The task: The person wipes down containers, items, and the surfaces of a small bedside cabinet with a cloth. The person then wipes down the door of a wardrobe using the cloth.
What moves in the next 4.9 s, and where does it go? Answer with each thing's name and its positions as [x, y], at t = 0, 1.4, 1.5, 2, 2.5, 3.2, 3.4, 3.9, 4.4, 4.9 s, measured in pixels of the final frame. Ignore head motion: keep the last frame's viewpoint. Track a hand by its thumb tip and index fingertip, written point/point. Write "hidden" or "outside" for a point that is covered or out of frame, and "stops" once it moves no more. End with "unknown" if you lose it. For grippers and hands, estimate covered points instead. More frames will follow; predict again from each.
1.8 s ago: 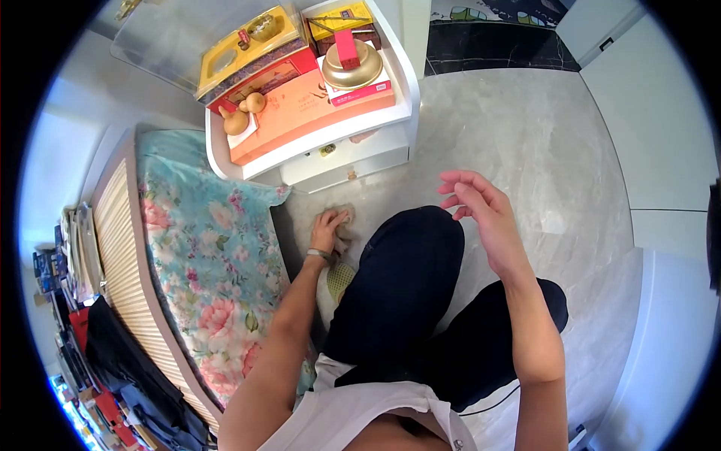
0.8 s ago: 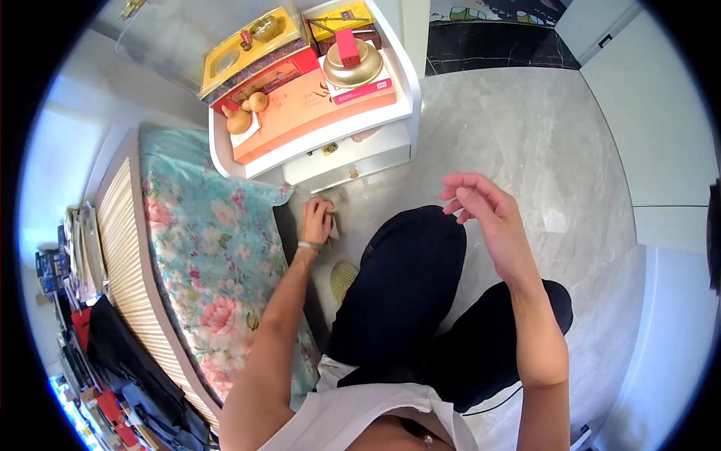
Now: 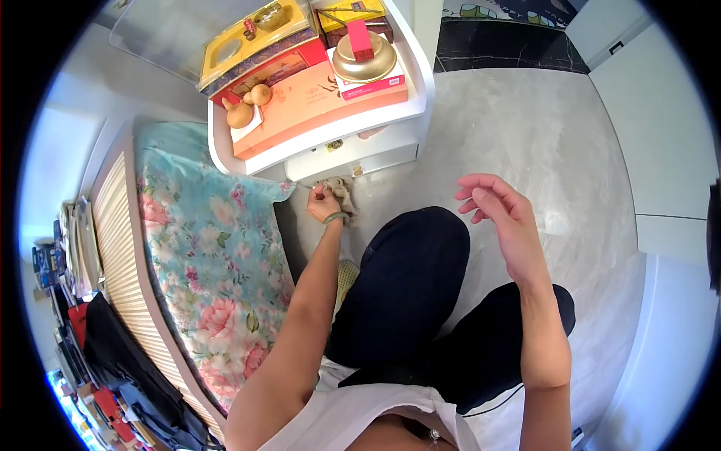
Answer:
beige cleaning cloth: [338, 195] [343, 161] [354, 156] [423, 195] [375, 166] [393, 172] [397, 174] [384, 138] [310, 169] [355, 157]
left hand: [324, 188]/[321, 186] [348, 187]/[347, 160] [359, 184]/[359, 156] [418, 200]/[430, 190] [380, 181]/[392, 167] [388, 185]/[396, 171] [384, 186]/[399, 169] [393, 159]/[407, 137] [314, 200]/[314, 172] [355, 189]/[355, 158]
right hand: [479, 192]/[461, 184] [476, 203]/[459, 196] [476, 205]/[461, 196] [495, 209]/[479, 200] [494, 210]/[480, 199] [493, 202]/[478, 193] [494, 204]/[479, 195] [488, 204]/[473, 195] [480, 209]/[467, 200] [480, 212]/[466, 203]

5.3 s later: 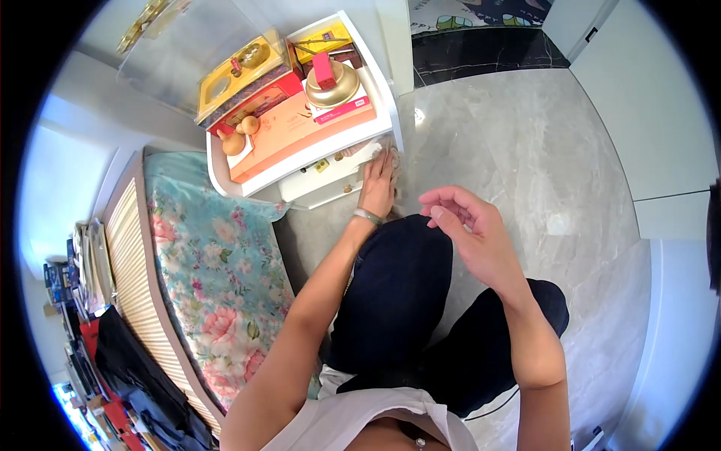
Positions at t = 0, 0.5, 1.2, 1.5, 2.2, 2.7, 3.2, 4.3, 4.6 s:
beige cleaning cloth: [382, 160] [379, 166] [394, 188] [377, 161] [392, 197] [384, 185] [388, 157] [329, 205] [304, 221]
left hand: [387, 183]/[389, 155] [377, 165]/[369, 151] [385, 195]/[405, 186] [386, 181]/[405, 168] [382, 190]/[395, 175] [368, 183]/[381, 167] [385, 176]/[406, 158] [326, 222]/[337, 207] [304, 238]/[307, 219]
right hand: [435, 210]/[424, 203] [443, 210]/[431, 202] [456, 199]/[444, 191] [465, 198]/[454, 189] [459, 192]/[447, 183] [459, 194]/[447, 186] [459, 198]/[447, 190] stops

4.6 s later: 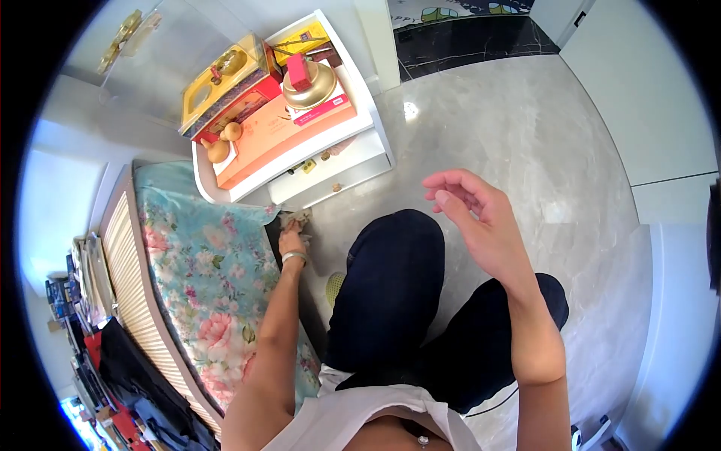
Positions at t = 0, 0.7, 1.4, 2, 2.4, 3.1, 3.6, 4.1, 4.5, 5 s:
beige cleaning cloth: [296, 222] [334, 200] [288, 222] [248, 203] [271, 214] [278, 224] [262, 213] [293, 213] [268, 239] [157, 158]
left hand: [297, 239]/[299, 220] [328, 220]/[333, 209] [274, 230]/[270, 219] [245, 215]/[234, 211] [275, 225]/[275, 215] [270, 231]/[262, 214] [251, 234]/[240, 223] [290, 226]/[287, 220] [249, 239]/[248, 230] [174, 141]/[172, 126]
right hand: [440, 195]/[430, 187] [429, 201]/[417, 192] [431, 195]/[419, 187] [425, 197]/[414, 189] [416, 200]/[405, 194] [416, 204]/[404, 196] [416, 208]/[405, 199] [406, 176]/[402, 164] [359, 130]/[381, 100] [365, 152]/[378, 121]

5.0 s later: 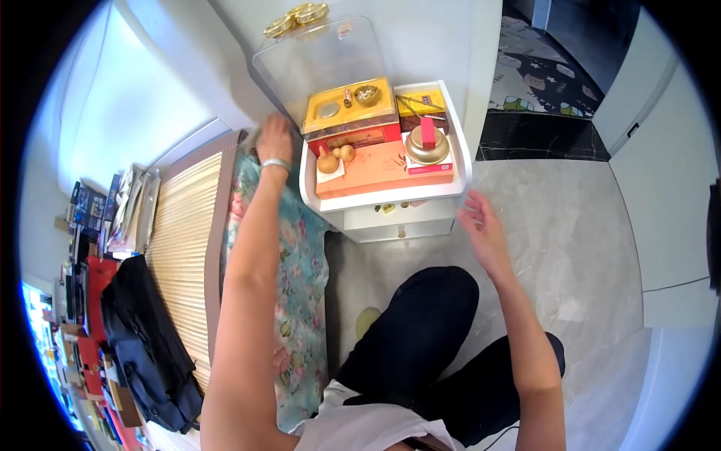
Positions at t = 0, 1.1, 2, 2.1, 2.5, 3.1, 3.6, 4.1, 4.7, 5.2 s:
beige cleaning cloth: [259, 140] [325, 217] [343, 222] [344, 222] [344, 218] [384, 232] [514, 195] [631, 295] hidden hidden
small white bedside cabinet: [385, 187] [386, 183] [384, 184] [384, 184] [384, 183] [397, 179] [474, 141] [474, 141] hidden hidden
left hand: [282, 133]/[284, 120] [308, 200]/[297, 209] [329, 216]/[320, 218] [329, 217]/[321, 218] [330, 216]/[321, 218] [370, 224]/[361, 224] [504, 170]/[494, 172] [640, 276]/[627, 275] unknown
right hand: [458, 213]/[470, 193] [461, 199]/[471, 178] [466, 192]/[466, 172] [467, 191]/[466, 169] [465, 190]/[465, 169] [467, 188]/[465, 166] [534, 207]/[521, 180] [632, 320]/[625, 298] unknown

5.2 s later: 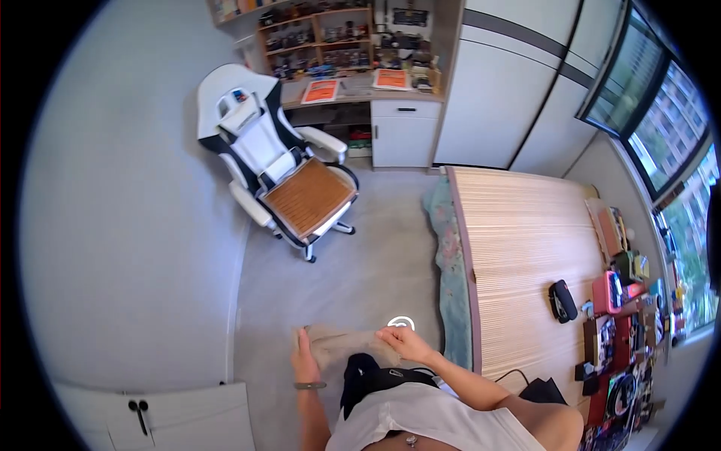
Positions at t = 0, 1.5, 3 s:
beige cleaning cloth: [345, 345] [463, 70] [470, 16]
left hand: [295, 331]/[308, 327] [432, 99]/[435, 99] [481, 3]/[478, 6]
right hand: [379, 336]/[380, 341] [468, 66]/[467, 66] [466, 20]/[464, 15]

